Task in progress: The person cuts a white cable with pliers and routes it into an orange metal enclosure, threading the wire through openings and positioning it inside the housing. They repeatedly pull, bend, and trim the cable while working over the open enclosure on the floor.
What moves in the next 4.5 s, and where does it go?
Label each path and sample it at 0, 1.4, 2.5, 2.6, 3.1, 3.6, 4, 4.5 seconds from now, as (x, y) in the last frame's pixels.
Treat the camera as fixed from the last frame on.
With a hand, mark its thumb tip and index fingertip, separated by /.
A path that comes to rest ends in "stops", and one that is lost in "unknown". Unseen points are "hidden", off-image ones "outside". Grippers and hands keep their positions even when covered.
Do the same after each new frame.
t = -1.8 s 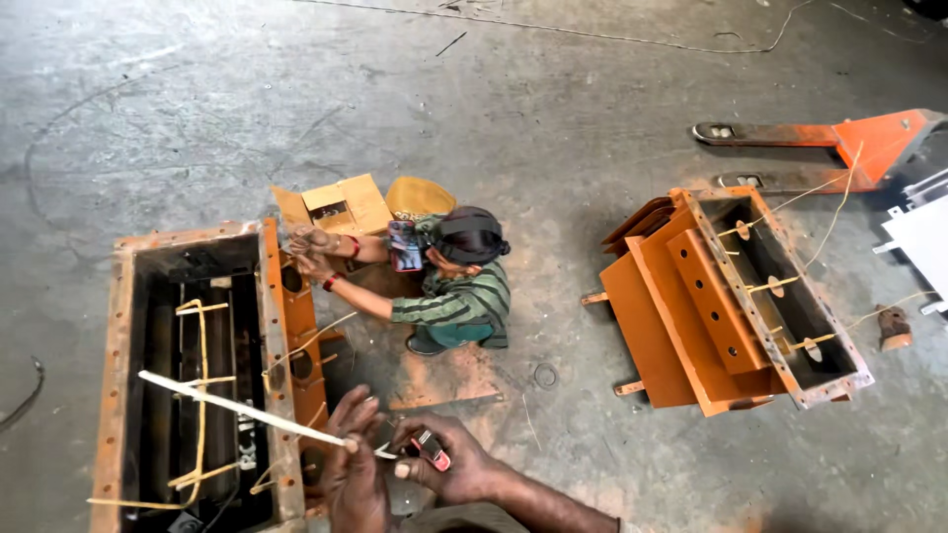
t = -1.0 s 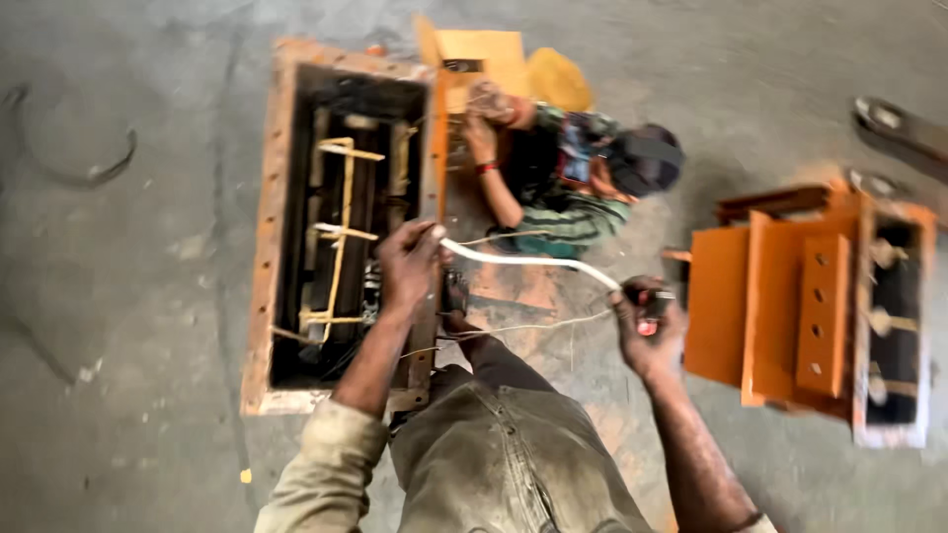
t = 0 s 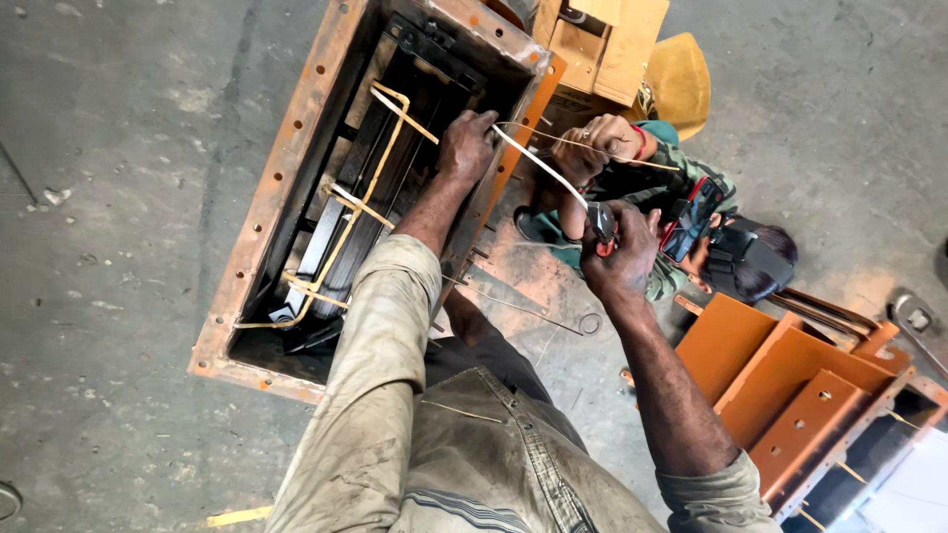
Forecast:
red-handled pliers: (603, 231) (671, 275) (565, 462) (540, 468) (510, 508) outside outside outside
long white cable: (545, 164) (534, 231) (428, 399) (410, 410) (351, 479) (432, 521) outside outside
left hand: (498, 121)/(506, 97) (454, 185)/(457, 169) (240, 432)/(212, 415) (292, 474)/(270, 467) outside outside outside outside
right hand: (579, 200)/(595, 191) (618, 287)/(633, 273) (523, 456)/(530, 441) (502, 465)/(508, 446) (477, 510)/(486, 498) outside outside outside

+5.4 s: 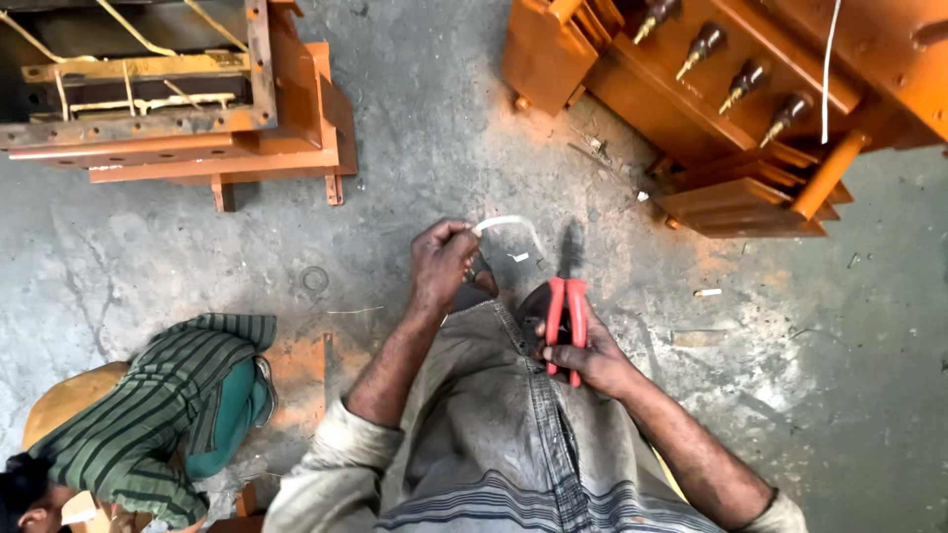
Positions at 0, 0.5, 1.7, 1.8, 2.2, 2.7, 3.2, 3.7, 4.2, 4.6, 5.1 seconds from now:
red-handled pliers: (567, 296) (511, 178) (570, 145) (582, 133) (579, 92) outside outside outside outside outside outside
long white cable: (501, 221) (488, 99) (555, 75) (565, 60) outside outside outside outside outside outside outside
left hand: (471, 236)/(476, 236) (473, 119)/(470, 112) (541, 117)/(520, 69) (575, 121)/(546, 26) (648, 17)/outside outside outside outside outside outside outside
right hand: (546, 345)/(547, 292) (526, 220)/(512, 208) (577, 172)/(587, 147) (581, 162)/(596, 119) (587, 155)/(564, 146) outside outside outside outside outside (454, 15)/outside

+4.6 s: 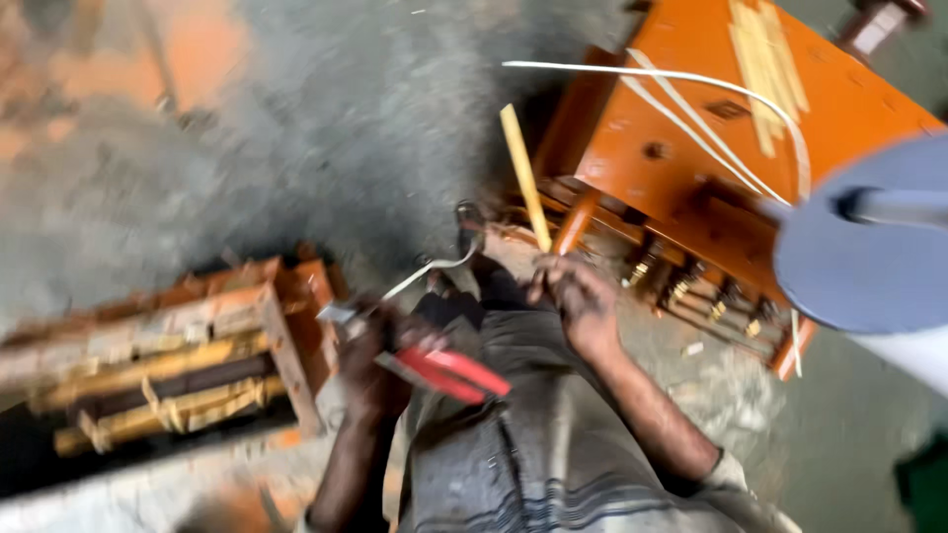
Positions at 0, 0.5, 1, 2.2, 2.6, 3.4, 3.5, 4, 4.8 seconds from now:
red-handled pliers: (422, 360) (481, 420) hidden outside outside outside outside outside outside
long white cable: (415, 277) (339, 505) outside outside outside outside outside outside outside
short white cable piece: hidden hidden hidden (460, 452) (460, 452) (460, 452) (492, 488) outside outside
yellow insulating tube: (526, 178) (371, 434) outside outside (505, 505) (453, 440) (463, 475) outside outside
left hand: (371, 323)/(387, 307) (491, 472)/(442, 427) outside outside outside (583, 532)/(590, 525) outside outside outside
right hand: (555, 278)/(545, 273) (510, 434)/(472, 408) (570, 516)/outside outside (503, 511)/(498, 508) (473, 444)/(472, 443) (487, 480)/(486, 477) outside outside

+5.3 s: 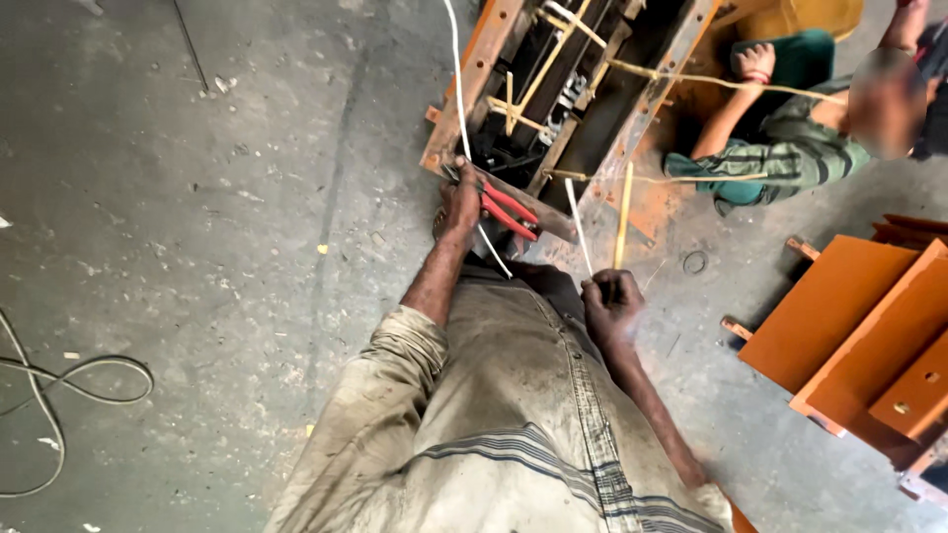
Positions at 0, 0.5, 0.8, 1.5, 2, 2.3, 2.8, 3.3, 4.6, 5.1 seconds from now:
red-handled pliers: (496, 201) (479, 189) (466, 169) stops
long white cable: (461, 118) (471, 96) (478, 79) (454, 48) stops
short white cable piece: (579, 230) (463, 175) (444, 153) (440, 234) (672, 194) (650, 130) (823, 76) outside outside outside
yellow insulating tube: (622, 219) (511, 136) (508, 127) (496, 177) (423, 53) (626, 104) outside outside outside outside
left hand: (459, 137)/(482, 166) (478, 136)/(483, 168) (444, 170)/(454, 168) (445, 182)/(469, 181) (456, 59)/(460, 67) (663, 142)/(656, 133) (744, 1)/(735, 1) outside/(849, 12) outside outside
right hand: (585, 264)/(597, 267) (459, 186)/(471, 154) (451, 171)/(458, 140) (479, 248)/(486, 232) (647, 245)/(617, 247) (642, 201)/(620, 211) (867, 149)/(858, 100) (864, 21)/(860, 5) outside outside

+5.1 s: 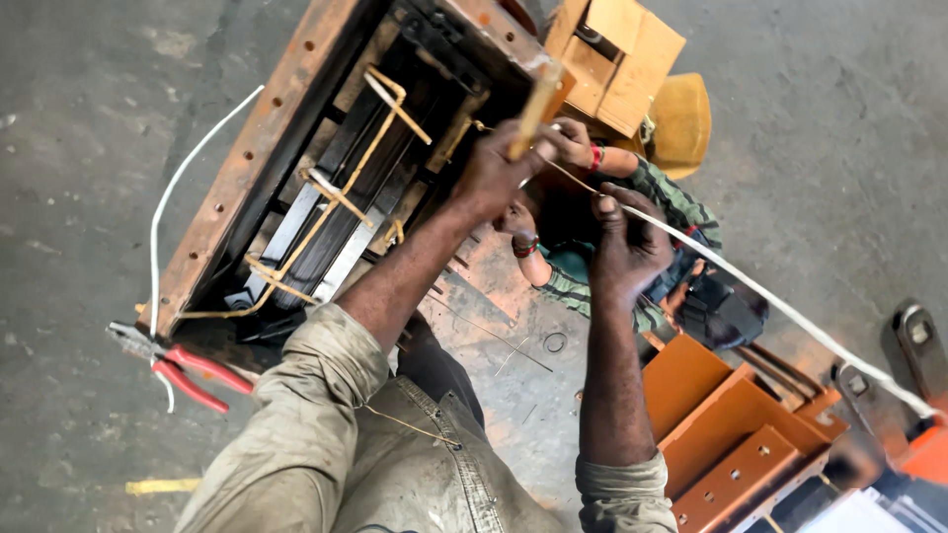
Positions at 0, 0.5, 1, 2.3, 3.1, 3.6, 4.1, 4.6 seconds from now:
short white cable piece: (770, 296) (739, 238) (672, 387) (669, 211) (666, 223) (601, 266) (610, 263) (412, 313)
yellow insulating tube: (535, 111) (445, 107) (538, 188) (602, 145) (599, 151) (601, 155) (583, 169) (554, 254)
left hand: (558, 135)/(563, 125) (469, 139)/(474, 131) (537, 202)/(546, 202) (533, 122)/(551, 129) (511, 121)/(546, 118) (532, 138)/(552, 136) (518, 141)/(542, 138) (493, 255)/(493, 221)
right hand: (609, 194)/(618, 188) (585, 157)/(592, 147) (610, 266)/(630, 236) (601, 139)/(603, 134) (630, 147)/(629, 148) (574, 149)/(586, 146) (596, 165)/(595, 155) (606, 239)/(589, 228)

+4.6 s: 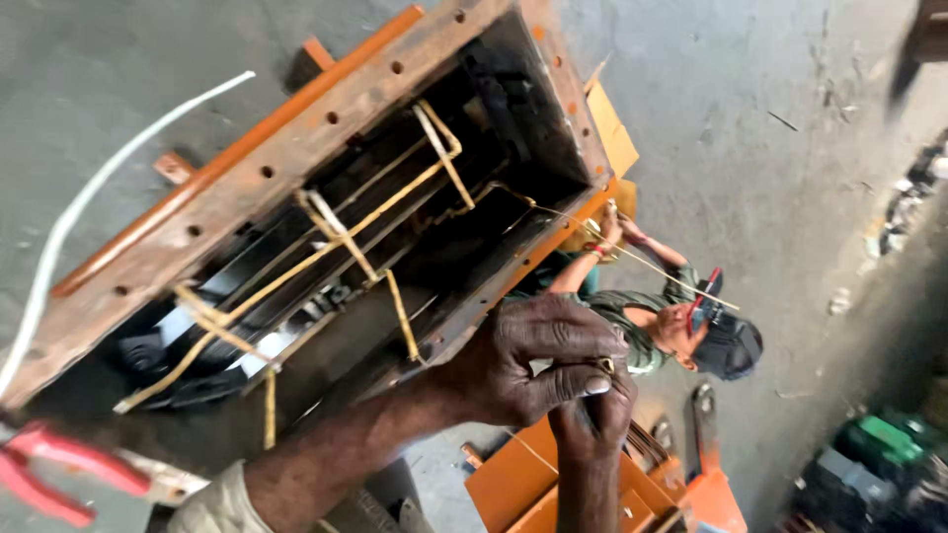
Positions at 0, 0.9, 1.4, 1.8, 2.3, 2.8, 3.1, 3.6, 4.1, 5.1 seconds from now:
red-handled pliers: (41, 462) (41, 462) (41, 462) outside outside (168, 521) outside outside outside outside
short white cable piece: (467, 420) outside outside outside outside outside outside outside outside outside
yellow insulating tube: (604, 366) outside outside outside outside outside outside outside outside outside
left hand: (588, 377)/(610, 348) outside outside outside (28, 527)/(32, 508) outside outside outside outside outside
right hand: (618, 345)/(605, 331) outside outside outside outside outside outside outside outside outside

